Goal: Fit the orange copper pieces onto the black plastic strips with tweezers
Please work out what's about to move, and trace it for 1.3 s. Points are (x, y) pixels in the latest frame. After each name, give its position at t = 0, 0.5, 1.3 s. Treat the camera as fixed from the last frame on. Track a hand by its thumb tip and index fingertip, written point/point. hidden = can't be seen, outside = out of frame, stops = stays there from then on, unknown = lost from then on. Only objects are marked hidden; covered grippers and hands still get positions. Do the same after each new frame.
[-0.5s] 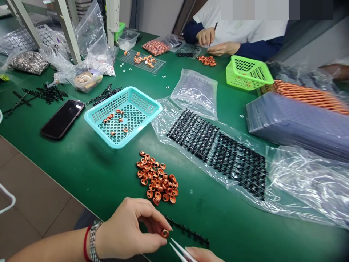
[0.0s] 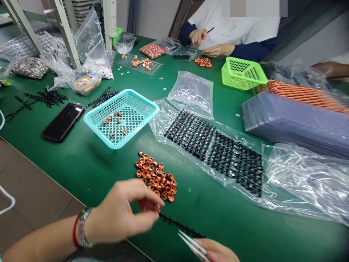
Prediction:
metal tweezers with white tips: hidden (202, 243) (191, 233)
left hand: (154, 211)/(162, 207) (151, 188)/(147, 192) (150, 212)/(152, 223)

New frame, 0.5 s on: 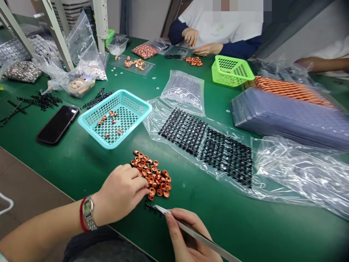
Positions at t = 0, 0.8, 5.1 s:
metal tweezers with white tips: (196, 236) (186, 227) hidden
left hand: (147, 187)/(144, 190) (147, 210)/(149, 220) (173, 249)/(167, 229)
right hand: (167, 214)/(167, 217) (159, 210)/(158, 212) unknown

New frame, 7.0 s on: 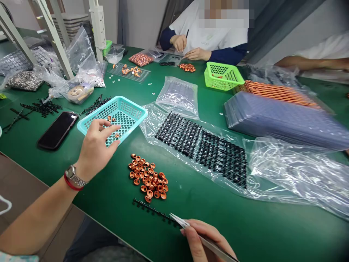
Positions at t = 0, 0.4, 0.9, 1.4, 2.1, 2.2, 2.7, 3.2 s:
metal tweezers with white tips: hidden hidden (166, 230) (193, 222) (261, 256) (256, 255) (241, 249) outside
black plastic strip: (158, 213) (158, 213) (154, 215) (191, 219) (176, 220) (175, 219) (162, 208) (162, 207)
orange copper cup piece: hidden hidden (136, 192) (150, 224) (161, 243) (159, 240) hidden hidden
left hand: (119, 142)/(123, 133) (151, 197)/(151, 198) (132, 188)/(136, 192) (143, 217)/(156, 226) (161, 236)/(165, 240) (160, 232)/(163, 237) (174, 241)/(176, 247) (169, 233)/(176, 244)

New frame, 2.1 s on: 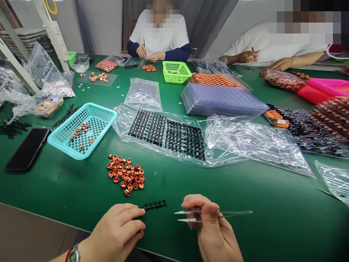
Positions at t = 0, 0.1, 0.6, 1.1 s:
metal tweezers with white tips: (214, 215) (211, 216) (204, 215) (198, 227)
black plastic strip: (146, 207) (145, 206) (138, 201) (138, 200)
left hand: (141, 226)/(146, 229) (140, 223)/(144, 227) (156, 227)/(158, 233) (151, 222)/(158, 230)
right hand: (204, 203)/(184, 209) (201, 203)/(185, 212) (172, 198)/(177, 205) (171, 204)/(171, 211)

